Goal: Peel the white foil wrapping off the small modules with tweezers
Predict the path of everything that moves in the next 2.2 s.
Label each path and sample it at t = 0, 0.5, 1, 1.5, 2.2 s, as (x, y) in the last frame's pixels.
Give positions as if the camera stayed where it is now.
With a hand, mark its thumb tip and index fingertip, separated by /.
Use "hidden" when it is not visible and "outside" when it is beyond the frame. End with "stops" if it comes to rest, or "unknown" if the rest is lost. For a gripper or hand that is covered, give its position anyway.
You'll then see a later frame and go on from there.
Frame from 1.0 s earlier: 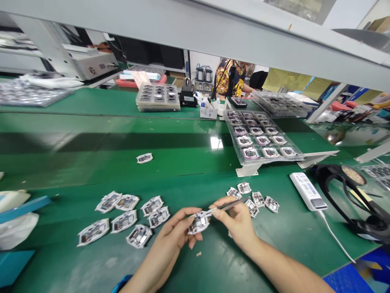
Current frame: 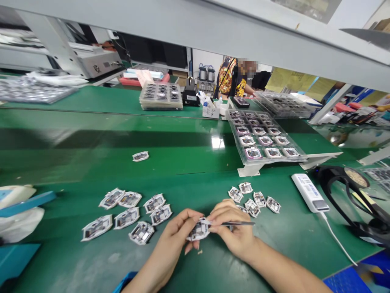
metal tweezers: (233, 224) (226, 213) (225, 211) (228, 209) (230, 212)
right hand: (210, 226)/(210, 229) (211, 217)/(213, 217) stops

